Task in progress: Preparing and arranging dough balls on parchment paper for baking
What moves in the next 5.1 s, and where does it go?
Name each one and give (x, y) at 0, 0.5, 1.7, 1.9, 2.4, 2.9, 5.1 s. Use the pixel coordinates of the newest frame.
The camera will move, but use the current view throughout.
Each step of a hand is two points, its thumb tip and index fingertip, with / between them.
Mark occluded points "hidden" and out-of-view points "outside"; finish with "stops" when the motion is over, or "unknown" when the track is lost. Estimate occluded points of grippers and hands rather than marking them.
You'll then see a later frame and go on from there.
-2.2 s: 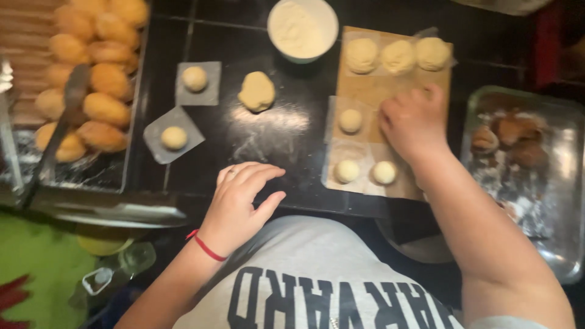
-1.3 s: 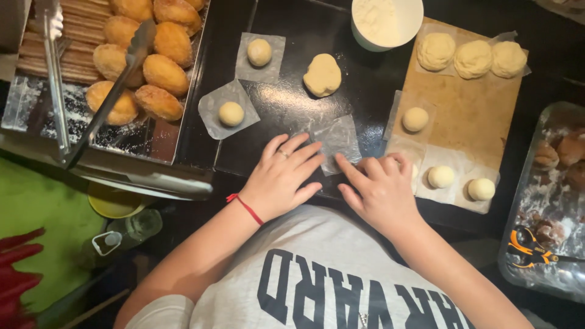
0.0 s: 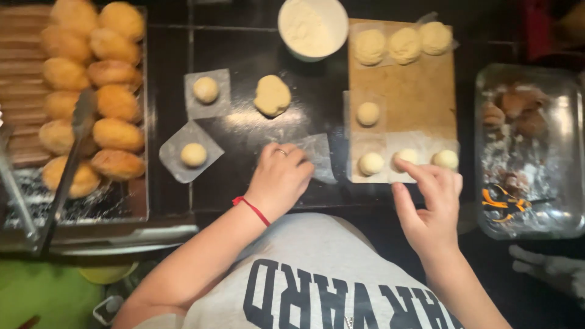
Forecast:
piece of pale dough: (271, 95) (271, 95) (277, 91) (271, 87) (267, 123) (271, 173) (272, 174)
translucent parchment paper square: (313, 157) (415, 80) (401, 116) stops
left hand: (311, 177)/(308, 172) (413, 82)/(419, 86) (283, 100)/(278, 73) (277, 96)/(274, 76) (269, 132)/(269, 114) (269, 180)/(274, 167) unknown
right hand: (394, 185)/(398, 160) (496, 241)/(508, 226) (476, 213)/(487, 200) (470, 212)/(479, 199) (458, 213)/(467, 200) (434, 213)/(439, 197) (294, 198)/(280, 184)

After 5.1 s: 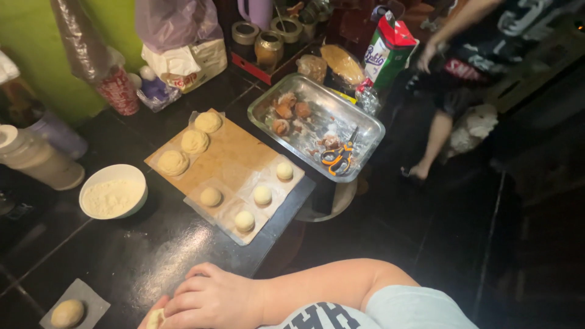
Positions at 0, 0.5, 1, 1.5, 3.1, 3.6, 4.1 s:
piece of pale dough: (156, 319) outside (164, 314) (171, 321) (166, 312) (174, 302) (181, 292)
right hand: (183, 318)/(165, 320) outside/(159, 321) (175, 323)/(170, 302) outside/(167, 310) (184, 310)/(182, 309) (188, 306)/(170, 302) (190, 293)/(184, 278)

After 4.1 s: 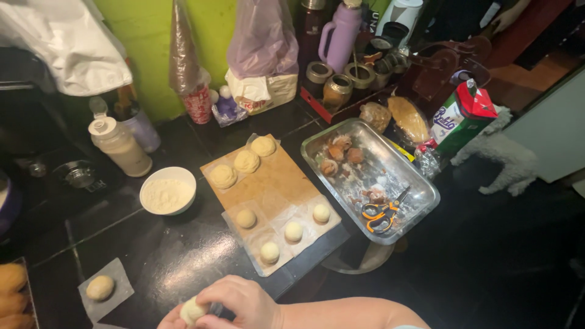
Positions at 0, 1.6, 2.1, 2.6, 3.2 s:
piece of pale dough: (193, 312) outside (186, 327) outside outside
right hand: (200, 318)/(199, 300) outside outside outside/(199, 326) outside

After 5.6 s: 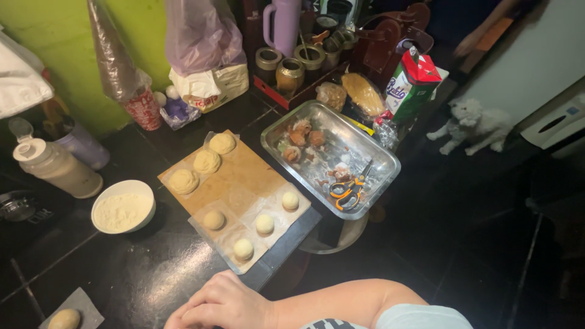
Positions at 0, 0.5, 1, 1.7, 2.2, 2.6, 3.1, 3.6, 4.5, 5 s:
right hand: (187, 315)/(181, 328) (197, 327)/(186, 325) outside/(169, 323) outside outside/(198, 320) outside/(170, 327) outside/(115, 323) outside outside/(140, 326) outside

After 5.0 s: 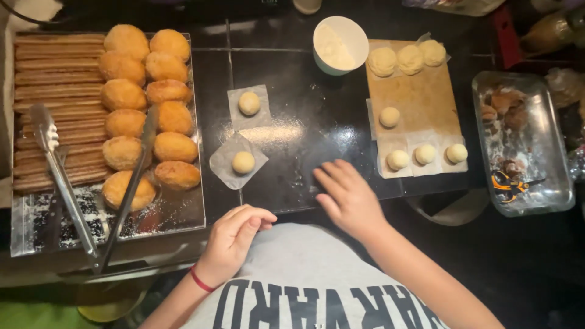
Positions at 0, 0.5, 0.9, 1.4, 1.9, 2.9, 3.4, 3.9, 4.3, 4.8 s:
left hand: (257, 220)/(274, 222) (284, 210)/(304, 218) (267, 220)/(289, 224) (266, 223)/(284, 223) (298, 203)/(312, 208) (351, 120)/(336, 88) (365, 126)/(363, 107) (359, 134)/(362, 115) (358, 158)/(360, 136) (352, 165)/(354, 144)
right hand: (317, 192)/(316, 169) (334, 194)/(330, 171) (312, 155)/(316, 129) (313, 146)/(315, 122) (310, 152)/(318, 122) (446, 225)/(454, 209) (455, 219)/(462, 204) (456, 225)/(464, 210) (458, 231)/(464, 215) (456, 234)/(462, 217)

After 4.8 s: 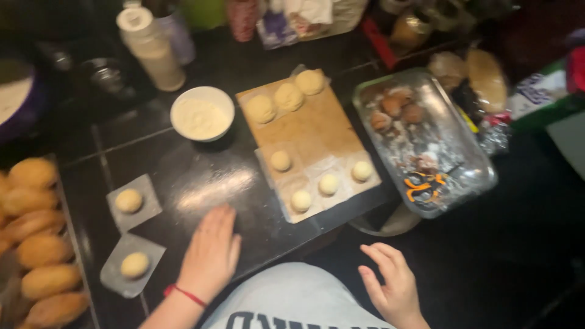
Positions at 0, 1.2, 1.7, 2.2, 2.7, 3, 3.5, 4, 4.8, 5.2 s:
piece of pale dough: hidden hidden (229, 232) (219, 213) (235, 203) (233, 207) (229, 213) (226, 218) (228, 228) (230, 233)
left hand: (239, 232)/(235, 210) (244, 243)/(240, 214) (252, 242)/(229, 205) (239, 210)/(216, 189) (250, 201)/(234, 181) (259, 237)/(262, 216) (237, 245)/(242, 215) (237, 220)/(226, 200) (256, 241)/(260, 218) (231, 238)/(235, 211)
right hand: (364, 269)/(365, 248) (344, 269)/(343, 251) (342, 265)/(341, 247) (344, 269)/(344, 250) (350, 272)/(349, 252) (354, 276)/(354, 255) (374, 279)/(376, 261) (377, 287)/(379, 267) (368, 286)/(370, 268) (367, 286)/(368, 268)

